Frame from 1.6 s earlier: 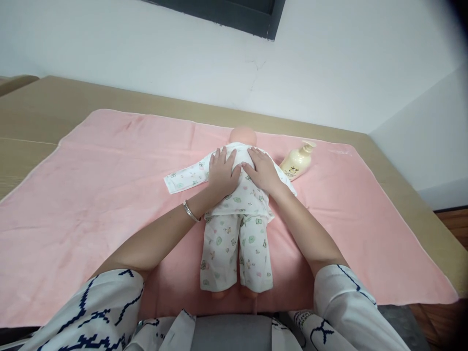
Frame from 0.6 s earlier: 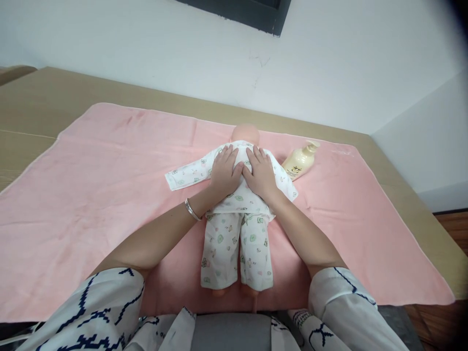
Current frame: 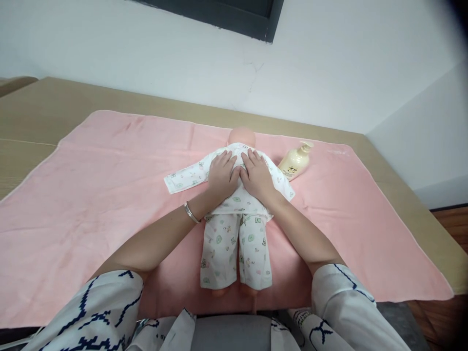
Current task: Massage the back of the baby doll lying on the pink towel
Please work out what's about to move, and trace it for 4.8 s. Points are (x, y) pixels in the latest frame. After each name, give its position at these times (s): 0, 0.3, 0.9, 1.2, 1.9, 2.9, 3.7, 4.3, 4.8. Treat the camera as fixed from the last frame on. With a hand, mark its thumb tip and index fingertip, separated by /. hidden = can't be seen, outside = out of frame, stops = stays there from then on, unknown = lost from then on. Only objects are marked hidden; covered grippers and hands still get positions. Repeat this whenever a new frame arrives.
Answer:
left hand: (238, 167)/(238, 158) (236, 164)/(234, 153) (238, 163)/(236, 151) (239, 171)/(245, 166) (238, 171)/(243, 164) (241, 165)/(237, 153) (238, 166)/(233, 153) (238, 165)/(234, 152) (241, 165)/(239, 152)

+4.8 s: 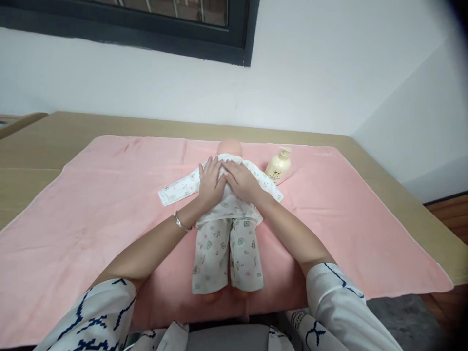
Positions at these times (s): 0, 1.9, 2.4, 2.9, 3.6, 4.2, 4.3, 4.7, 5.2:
baby doll in white patterned pajamas: (229, 213) (216, 215) (216, 215) (216, 215) (229, 210) stops
left hand: (227, 172)/(226, 160) (179, 166)/(249, 158) unknown
right hand: (227, 171)/(223, 161) (207, 205)/(217, 154) unknown

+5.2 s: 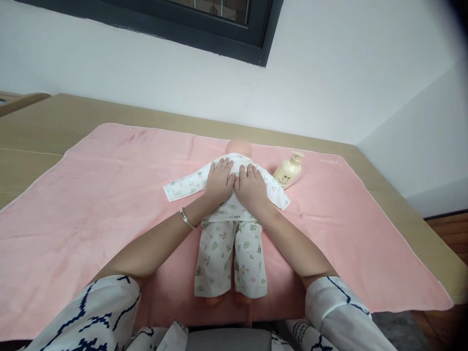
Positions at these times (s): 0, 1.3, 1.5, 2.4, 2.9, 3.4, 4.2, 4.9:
left hand: (233, 175)/(234, 164) (237, 176)/(236, 167) (235, 178)/(239, 174) (232, 175)/(232, 163) (232, 175)/(231, 161) (233, 176)/(229, 163) (233, 176)/(234, 164) (229, 177)/(232, 160)

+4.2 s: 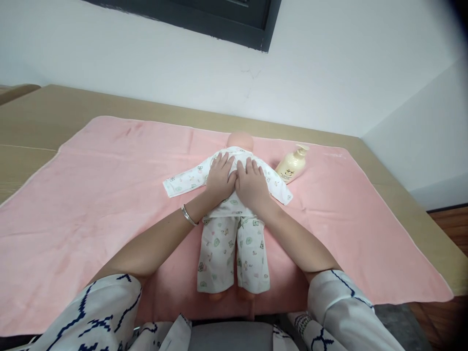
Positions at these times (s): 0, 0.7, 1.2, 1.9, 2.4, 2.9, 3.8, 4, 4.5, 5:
right hand: (238, 175)/(238, 160) (238, 167)/(235, 156) (241, 172)/(246, 158) (243, 168)/(242, 158) (241, 169)/(242, 157) (242, 166)/(242, 154) (241, 166)/(244, 154) (241, 172)/(244, 159) (242, 168)/(245, 156) (242, 168)/(243, 154)

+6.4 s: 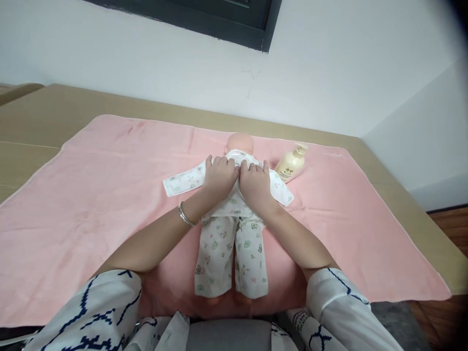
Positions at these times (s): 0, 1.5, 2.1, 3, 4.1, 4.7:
left hand: (236, 167)/(231, 165) (232, 166)/(233, 154) (228, 163)/(229, 153) (271, 150)/(275, 145) (250, 138)/(264, 144) (220, 129)/(252, 135)
right hand: (242, 169)/(244, 162) (240, 166)/(243, 152) (234, 170)/(232, 157) (293, 157)/(296, 141) (295, 150)/(292, 149) (218, 196)/(225, 156)

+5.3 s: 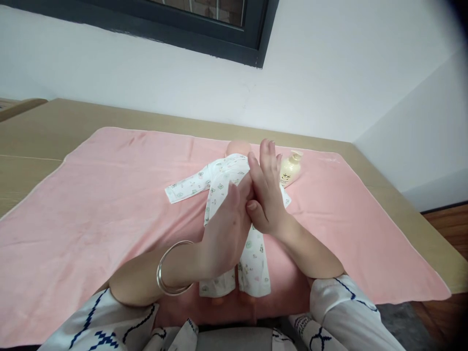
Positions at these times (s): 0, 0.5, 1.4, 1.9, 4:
left hand: (242, 167)/(274, 167) (242, 197)/(227, 159) (222, 162)/(228, 157) (222, 162)/(228, 158) unknown
right hand: (231, 198)/(241, 154) (252, 244)/(242, 189) (239, 171)/(235, 162) (239, 172)/(241, 160) (244, 173)/(245, 163)

